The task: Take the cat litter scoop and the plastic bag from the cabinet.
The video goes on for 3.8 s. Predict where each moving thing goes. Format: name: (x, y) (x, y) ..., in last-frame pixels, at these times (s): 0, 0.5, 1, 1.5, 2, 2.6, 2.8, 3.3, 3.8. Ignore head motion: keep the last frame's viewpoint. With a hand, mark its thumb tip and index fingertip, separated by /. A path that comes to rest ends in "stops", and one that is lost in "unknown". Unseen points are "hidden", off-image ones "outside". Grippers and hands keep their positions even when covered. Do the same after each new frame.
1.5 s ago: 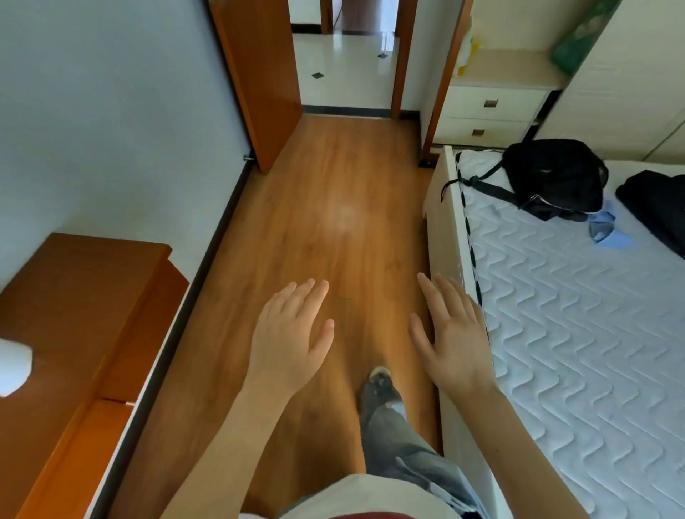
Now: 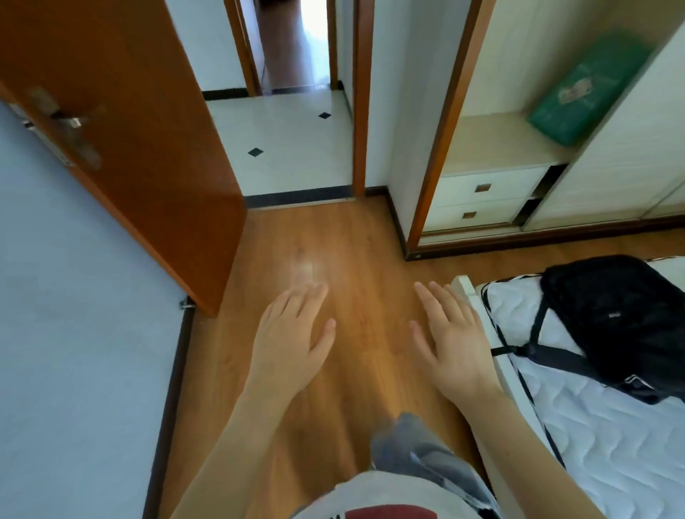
white printed cat litter bag: (437, 128) (437, 128) (437, 128) (437, 128) (437, 128) (437, 128) (437, 128) (437, 128) (431, 116)
left hand: (332, 319)/(325, 289) (409, 177)/(403, 169) (461, 134)/(460, 130) (515, 80)/(522, 79) (541, 78)/(546, 76) (535, 61)/(523, 62) (519, 61)/(506, 61) (492, 57)/(482, 49) (457, 90)/(441, 85)
right hand: (415, 321)/(420, 286) (462, 190)/(468, 177) (503, 137)/(511, 133) (534, 90)/(547, 90) (567, 74)/(577, 73) (556, 57)/(549, 56) (536, 55)/(527, 54) (504, 48)/(496, 46) (486, 50)/(475, 49)

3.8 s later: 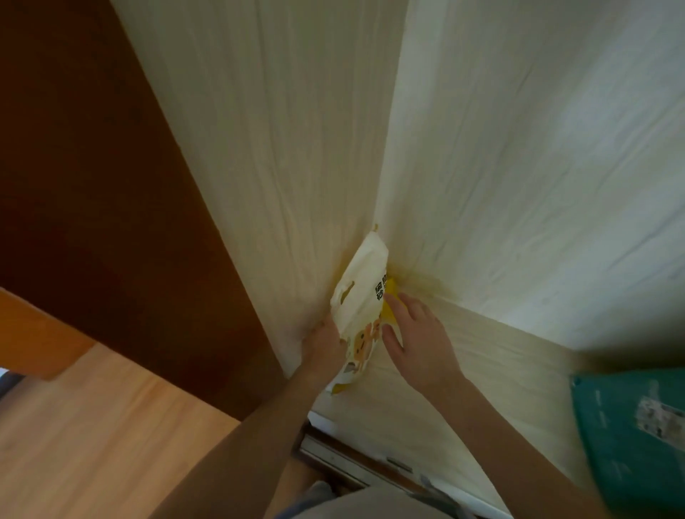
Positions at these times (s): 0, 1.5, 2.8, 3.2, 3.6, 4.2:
gray-blue slotted litter scoop: hidden hidden (357, 343) (359, 337) (362, 331) (377, 302)
left hand: (340, 337)/(327, 308) (371, 305)/(361, 310) (372, 330)/(366, 324) (358, 337)/(352, 333) (355, 300)/(354, 301) (346, 282)/(351, 294)
right hand: (386, 323)/(387, 295) (396, 304)/(395, 303) (417, 312)/(423, 291) (410, 312)/(405, 281) (405, 308)/(398, 280) (401, 297)/(395, 285)

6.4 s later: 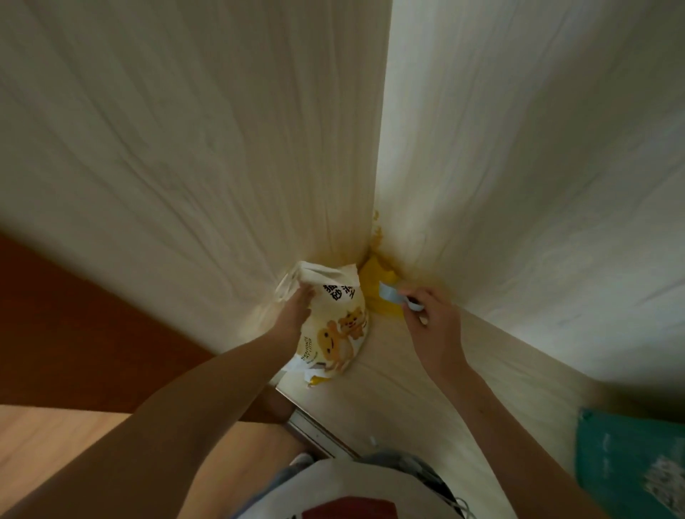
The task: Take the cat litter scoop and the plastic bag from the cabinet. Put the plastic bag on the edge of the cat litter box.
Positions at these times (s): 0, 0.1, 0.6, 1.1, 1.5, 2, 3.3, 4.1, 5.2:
white printed cat litter bag: (326, 321) (330, 320) (322, 296) (322, 296) (322, 296) (322, 296) (322, 296) (322, 296) hidden
gray-blue slotted litter scoop: (398, 296) (400, 295) (381, 292) (367, 291) (365, 291) (364, 302) (370, 283) (259, 444) outside
yellow plastic bag: (379, 284) (379, 284) (379, 284) (379, 284) (393, 284) (402, 318) (438, 379) outside outside
left hand: (317, 286)/(322, 278) (319, 307)/(311, 284) (383, 301)/(396, 308) (362, 306)/(371, 309) (359, 308)/(368, 310) (355, 319)/(363, 322) (408, 322)/(396, 288) (283, 487)/(266, 442) outside
right hand: (406, 302)/(400, 292) (407, 302)/(400, 290) (384, 331)/(375, 312) (386, 307)/(392, 274) (376, 312)/(379, 292) (404, 345)/(396, 341) (406, 384)/(409, 340) (349, 460)/(344, 421) outside

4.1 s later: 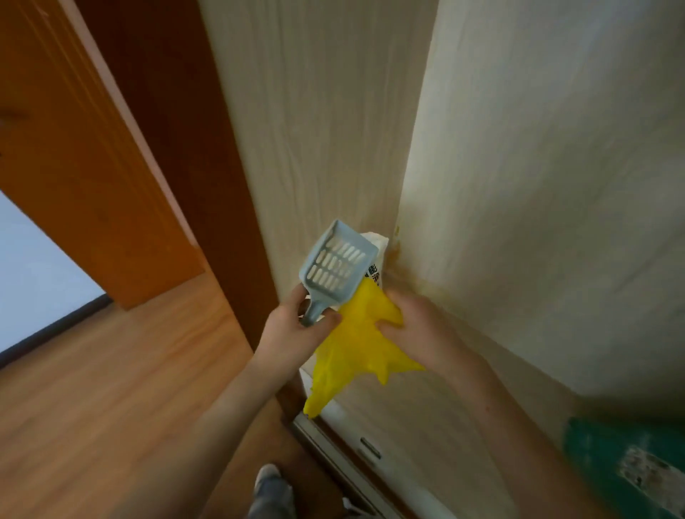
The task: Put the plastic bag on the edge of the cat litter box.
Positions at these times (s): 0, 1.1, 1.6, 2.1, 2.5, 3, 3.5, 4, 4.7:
gray-blue slotted litter scoop: (333, 273) outside outside outside outside outside hidden hidden hidden
yellow plastic bag: (356, 342) outside outside outside outside outside outside hidden hidden
left hand: (338, 312)/(331, 286) outside outside outside outside outside unknown
right hand: (375, 320)/(373, 301) outside outside outside outside outside outside unknown

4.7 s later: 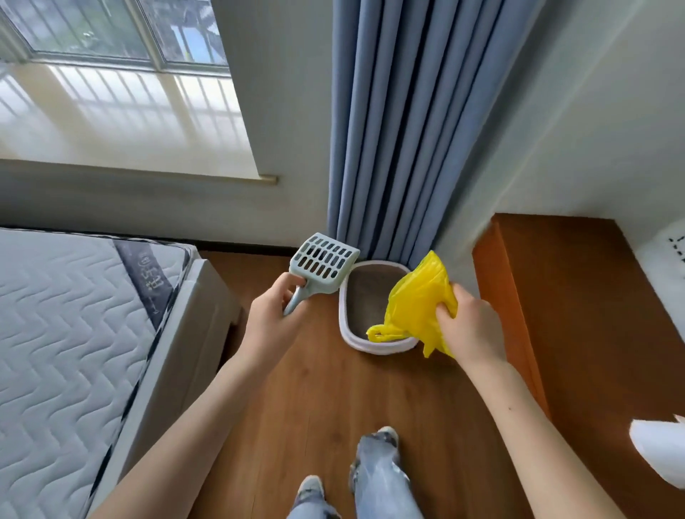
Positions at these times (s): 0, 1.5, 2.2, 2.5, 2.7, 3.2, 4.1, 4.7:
gray-blue slotted litter scoop: (318, 271) (359, 288) (357, 278) (365, 287) (360, 285) (370, 291) (375, 323) (374, 326)
yellow plastic bag: (418, 306) (386, 293) (371, 300) (363, 314) (363, 313) (360, 320) (352, 305) (354, 308)
left hand: (305, 302)/(309, 290) (355, 291)/(356, 289) (363, 291)/(360, 285) (360, 297)/(360, 294) (359, 295)/(356, 294) (363, 303)/(358, 303) (346, 288)/(348, 286) (349, 291)/(352, 290)
right hand: (443, 300)/(445, 306) (391, 289)/(393, 287) (381, 292)/(377, 289) (367, 297)/(364, 299) (369, 294)/(364, 294) (368, 287)/(365, 289) (382, 326)/(385, 328) (385, 330)/(390, 330)

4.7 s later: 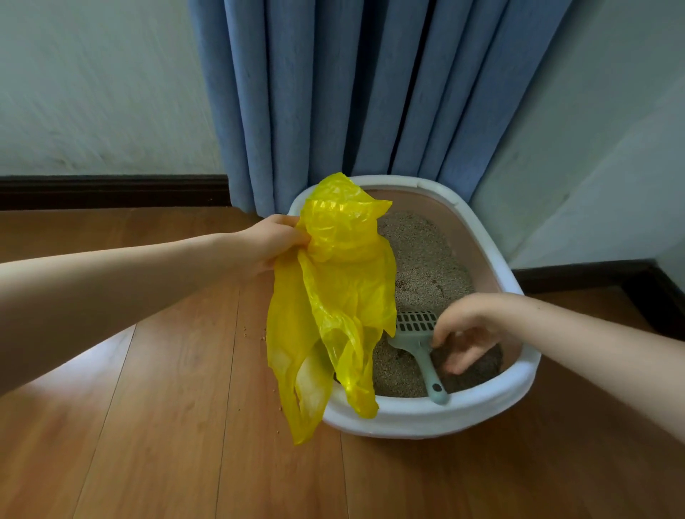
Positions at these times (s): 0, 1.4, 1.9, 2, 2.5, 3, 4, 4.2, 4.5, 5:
yellow plastic bag: (332, 294) (369, 247) (322, 298) (329, 284) (375, 229) (375, 247) (364, 251) (368, 247) (374, 243) (365, 250)
left hand: (307, 241)/(316, 237) (375, 296)/(374, 253) (355, 234)/(367, 230) (342, 238)/(359, 225) (317, 206)/(323, 201) (323, 254)/(345, 222) (292, 221)/(289, 216) (292, 216)/(301, 207) (303, 217)/(298, 224) (284, 213)/(285, 199)
right hand: (438, 349)/(447, 348) (414, 218)/(407, 218) (362, 230)/(361, 197) (396, 207)/(376, 207) (405, 223)/(399, 222) (419, 191)/(410, 205) (412, 260)/(407, 256) (426, 253)/(416, 248) (432, 232)/(422, 232) (427, 258)/(421, 255)

